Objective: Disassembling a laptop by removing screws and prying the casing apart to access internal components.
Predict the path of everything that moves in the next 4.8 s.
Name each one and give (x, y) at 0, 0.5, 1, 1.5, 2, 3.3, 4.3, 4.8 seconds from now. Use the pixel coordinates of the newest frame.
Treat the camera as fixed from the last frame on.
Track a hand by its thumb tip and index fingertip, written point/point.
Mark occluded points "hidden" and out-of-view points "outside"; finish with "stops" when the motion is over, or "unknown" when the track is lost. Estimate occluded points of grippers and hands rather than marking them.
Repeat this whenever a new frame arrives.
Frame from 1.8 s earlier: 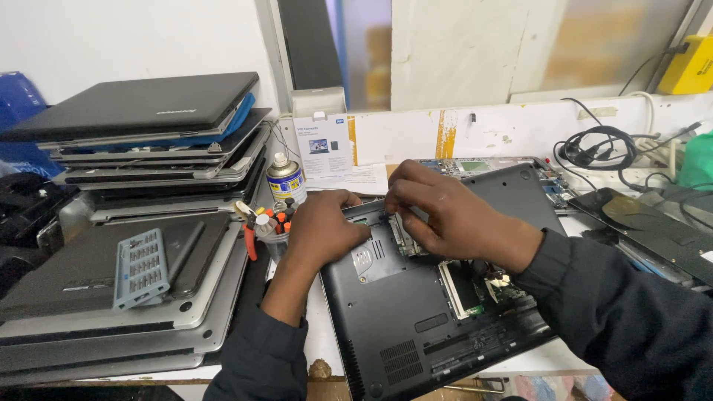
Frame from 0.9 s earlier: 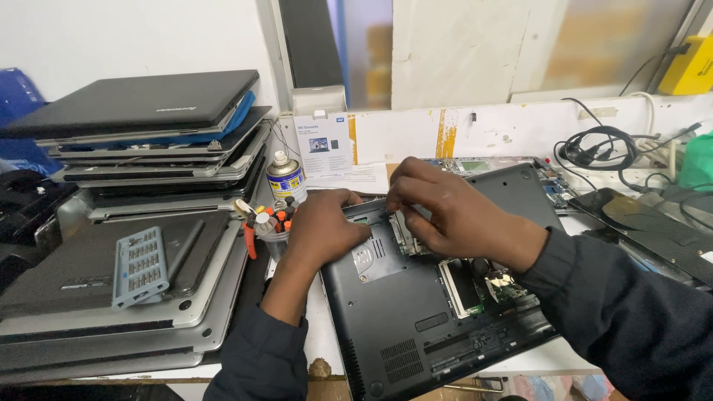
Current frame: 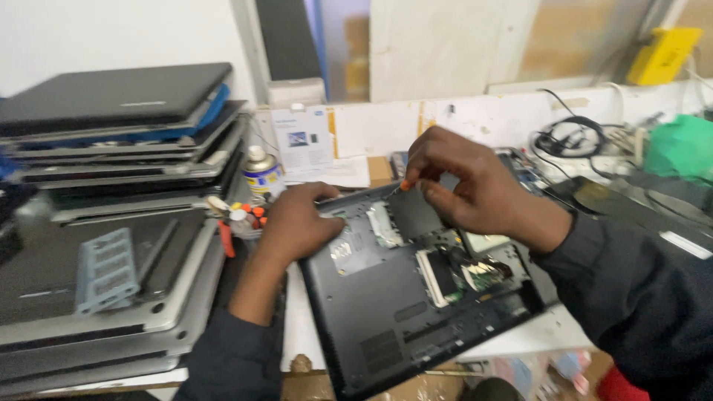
grey and black laptop: (418, 273) (395, 256) (400, 260) (393, 258) (396, 266) (425, 251) (442, 289) (453, 347)
orange-handled screwdriver: (410, 182) (693, 231) (672, 257) (706, 279) (648, 305) hidden (636, 302) (636, 302)
left hand: (338, 220)/(337, 195) (327, 223)/(320, 200) (327, 226)/(305, 192) (314, 224)/(316, 229) (323, 227)/(293, 201) (340, 213)/(319, 199) (306, 313)/(255, 276) outside
right hand: (414, 181)/(406, 182) (688, 235)/(688, 229) (675, 263)/(663, 255) (689, 284)/(696, 276) (630, 303)/(644, 300) (525, 202)/(547, 179) (601, 273)/(643, 255) (631, 341)/(678, 313)

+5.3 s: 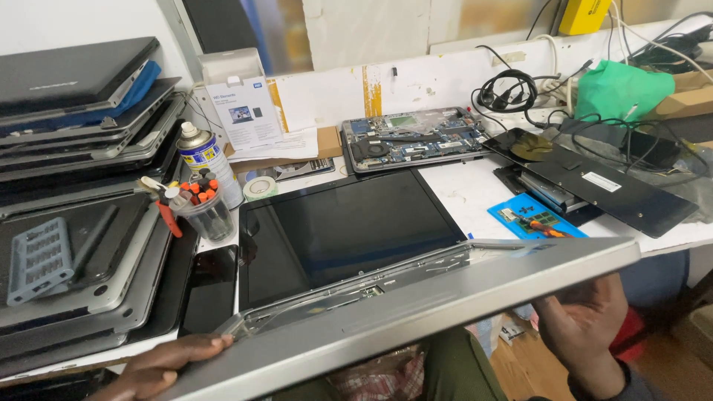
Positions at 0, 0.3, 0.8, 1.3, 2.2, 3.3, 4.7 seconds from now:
grey and black laptop: (368, 290) (367, 288) (371, 303) (364, 267) (368, 231) (375, 239) (353, 247)
blue plastic pry tool: (470, 237) (470, 237) (470, 237) hidden hidden (521, 319) (344, 393)
left hand: (171, 372)/(215, 348) (151, 384)/(197, 363) outside outside/(239, 375) (286, 339)/(285, 332) (330, 368)/(300, 325) (301, 376)/(268, 315)
right hand: (531, 275)/(559, 250) (527, 266)/(536, 237) (583, 255)/(571, 263) (538, 303)/(545, 271) (516, 304)/(523, 305) (536, 316)/(546, 319) (347, 399)/(344, 385)

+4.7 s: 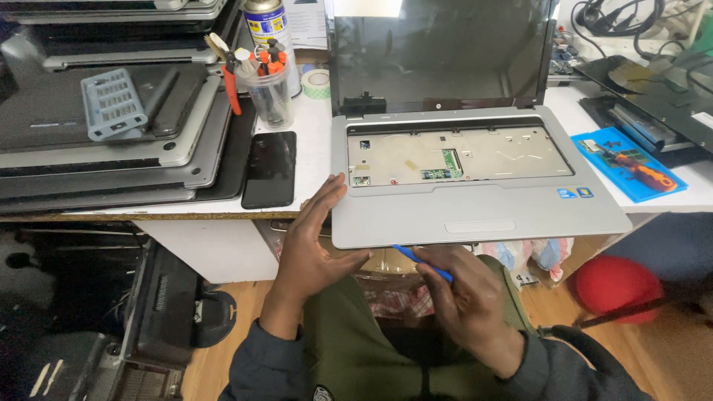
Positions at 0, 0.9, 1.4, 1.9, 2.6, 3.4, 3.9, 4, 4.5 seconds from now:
grey and black laptop: (448, 128) (429, 128) (420, 123) (438, 130) (440, 127) stops
blue plastic pry tool: (423, 263) (364, 260) (374, 248) (467, 269) (457, 268) (421, 251) (421, 250) (420, 253) (439, 217)
left hand: (371, 249)/(345, 186) (360, 247)/(338, 186) (361, 250)/(334, 190) (363, 249)/(350, 220) (366, 250)/(360, 227) (363, 249)/(341, 211) (376, 249)/(331, 208) stops
right hand: (422, 270)/(418, 260) (354, 274)/(349, 260) (371, 268)/(375, 256) (460, 268)/(460, 257) (449, 267)/(448, 259) (422, 244)/(415, 241) (426, 247)/(419, 239) (426, 250)/(418, 240) (426, 258)/(421, 219)

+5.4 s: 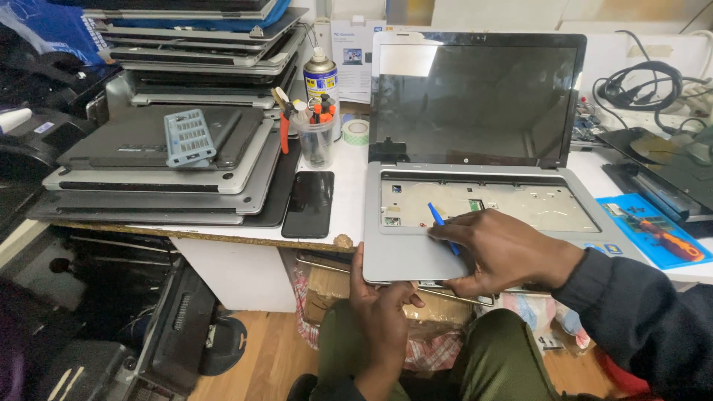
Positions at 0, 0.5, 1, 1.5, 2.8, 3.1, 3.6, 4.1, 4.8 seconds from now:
grey and black laptop: (470, 178) (476, 178) (480, 177) (484, 179) (484, 179) (482, 177) (479, 174) (481, 172) (484, 172)
blue plastic pry tool: (442, 227) (447, 228) (524, 208) (650, 234) (652, 252) (654, 252) (649, 254) (662, 252) (657, 228)
left hand: (409, 284)/(363, 243) (408, 283)/(362, 235) (405, 283)/(365, 234) (402, 283)/(354, 231) (383, 153)/(367, 153) (386, 158)/(369, 159) (380, 174)/(368, 182) (383, 174)/(369, 185) (385, 184)/(372, 198)
right hand: (445, 283)/(428, 230) (448, 284)/(435, 234) (519, 252)/(512, 213) (621, 240)/(631, 223) (625, 261)/(639, 233) (630, 263)/(642, 233) (620, 304)/(641, 237) (625, 288)/(651, 237) (631, 274)/(654, 236)

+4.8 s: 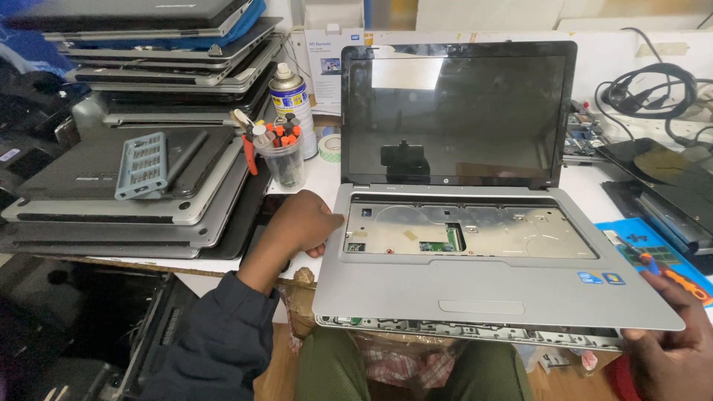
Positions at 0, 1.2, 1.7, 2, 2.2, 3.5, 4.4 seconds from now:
left hand: (343, 219)/(327, 236) (348, 231)/(333, 217) (353, 204)/(336, 195) (373, 205)/(388, 192) (365, 208)/(385, 191) (366, 217)/(368, 194) (366, 212)/(371, 193)
right hand: (622, 321)/(651, 277) (600, 327)/(625, 290) (629, 332)/(638, 286) (620, 331)/(635, 288) (620, 333)/(634, 288) (614, 334)/(631, 293) (610, 331)/(628, 294)

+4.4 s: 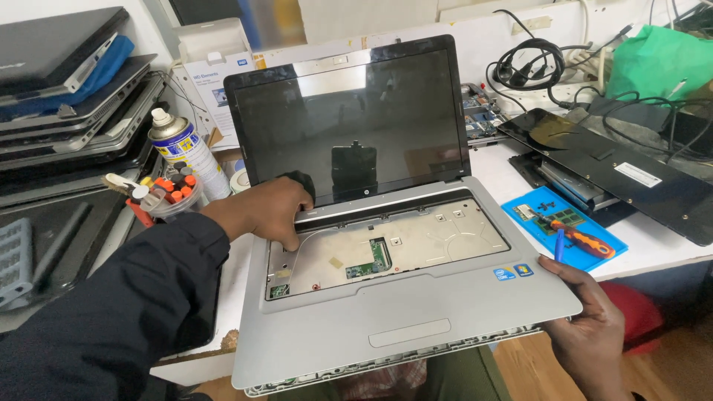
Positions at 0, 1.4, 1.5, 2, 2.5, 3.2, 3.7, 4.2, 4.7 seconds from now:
grey and black laptop: (373, 221) (374, 219) (374, 218) (375, 218) (378, 218) (371, 224) (365, 232) (360, 228) (357, 227)
blue plastic pry tool: (559, 245) (564, 240) (566, 240) (564, 242) (575, 217) (579, 200) (580, 188) stops
left hand: (288, 245)/(289, 223) (369, 237)/(359, 205) (366, 235)/(359, 198) (373, 236)/(359, 196) (377, 230)/(375, 202) (251, 241)/(293, 178) (223, 265)/(228, 238) (223, 257)/(223, 228) (223, 259)/(222, 231)
right hand: (540, 303)/(546, 264) (534, 296)/(550, 251) (531, 297)/(551, 251) (530, 299)/(551, 253) (544, 276)/(565, 226) (552, 218)/(566, 187) (550, 197)/(563, 178) (556, 203)/(564, 189) (553, 200)/(562, 186)

